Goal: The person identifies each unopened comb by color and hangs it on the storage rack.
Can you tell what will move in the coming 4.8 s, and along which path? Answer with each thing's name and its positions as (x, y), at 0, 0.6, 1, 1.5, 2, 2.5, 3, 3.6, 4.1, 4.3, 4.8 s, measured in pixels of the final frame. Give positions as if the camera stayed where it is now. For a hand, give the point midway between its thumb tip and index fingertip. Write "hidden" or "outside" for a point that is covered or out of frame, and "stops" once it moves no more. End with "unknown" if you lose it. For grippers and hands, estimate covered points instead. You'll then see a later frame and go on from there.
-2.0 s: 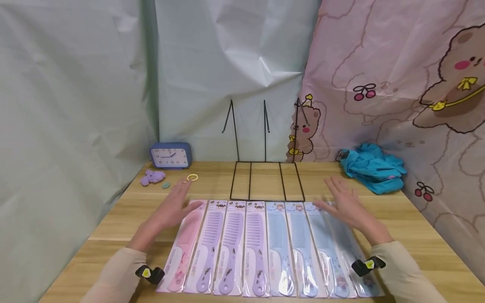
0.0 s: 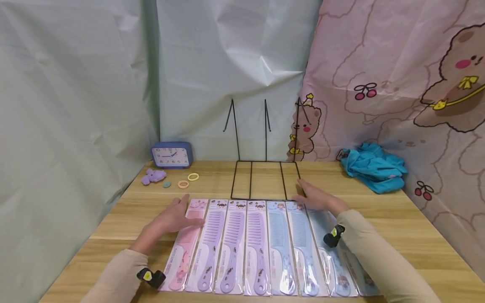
packaged pink comb: (186, 242) (186, 242) (184, 242) (177, 227) (209, 183) (225, 176) (236, 151) (231, 134) stops
left hand: (186, 209) (188, 210) (185, 211) (176, 200) (195, 165) (213, 154) (222, 130) (220, 126) (207, 141) (203, 156) (206, 194)

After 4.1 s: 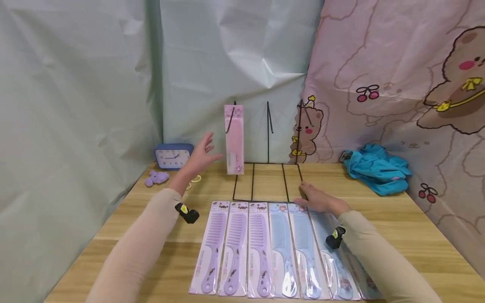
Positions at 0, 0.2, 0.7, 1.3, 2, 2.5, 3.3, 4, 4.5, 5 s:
packaged purple comb: (211, 246) (211, 246) (211, 246) (203, 244) (201, 221) (245, 189) (266, 175) (267, 146) (268, 133) (269, 138)
left hand: (209, 142) (206, 158) (208, 195) (207, 212) (202, 199) (236, 172) (257, 156) (259, 131) (256, 135) (250, 146)

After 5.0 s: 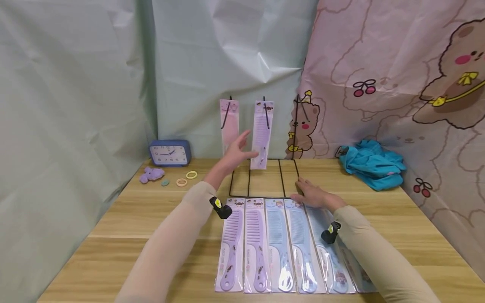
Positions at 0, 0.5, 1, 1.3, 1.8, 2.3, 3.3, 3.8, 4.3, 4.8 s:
packaged purple comb: (231, 243) (231, 243) (231, 243) (232, 243) (215, 239) (210, 225) (261, 181) (264, 173) (264, 154) (265, 143)
left hand: (246, 142) (236, 178) (229, 206) (229, 211) (218, 215) (211, 206) (252, 166) (255, 159) (255, 140) (254, 131)

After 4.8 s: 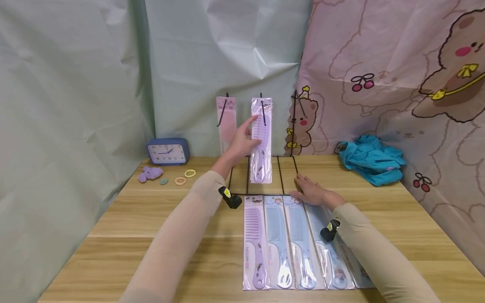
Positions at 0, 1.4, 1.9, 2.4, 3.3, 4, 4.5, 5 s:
packaged purple comb: (261, 141) (259, 130) stops
packaged purple comb: (255, 241) (255, 241) (255, 241) (255, 241) (248, 244) (228, 231) (253, 182) (259, 172)
left hand: (251, 128) (245, 134) (242, 157) (240, 186) (241, 202) (233, 196) (243, 155) (248, 146)

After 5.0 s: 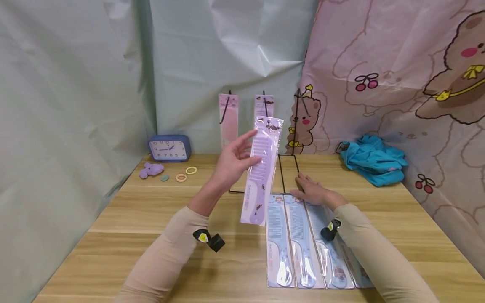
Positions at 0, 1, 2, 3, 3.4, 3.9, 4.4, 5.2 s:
packaged purple comb: (261, 171) (261, 143) (262, 133) stops
left hand: (250, 144) (248, 123) (250, 117) (243, 137) (232, 159) (232, 173) (234, 178) (240, 187)

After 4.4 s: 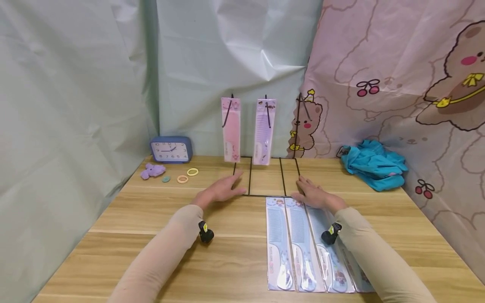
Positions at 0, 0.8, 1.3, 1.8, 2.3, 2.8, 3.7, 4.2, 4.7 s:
packaged blue comb: (350, 260) (350, 260) (350, 260) (350, 260) (353, 246) (359, 243) (356, 196) (318, 172) (307, 153)
left hand: (236, 180) (241, 189) (242, 189) unknown

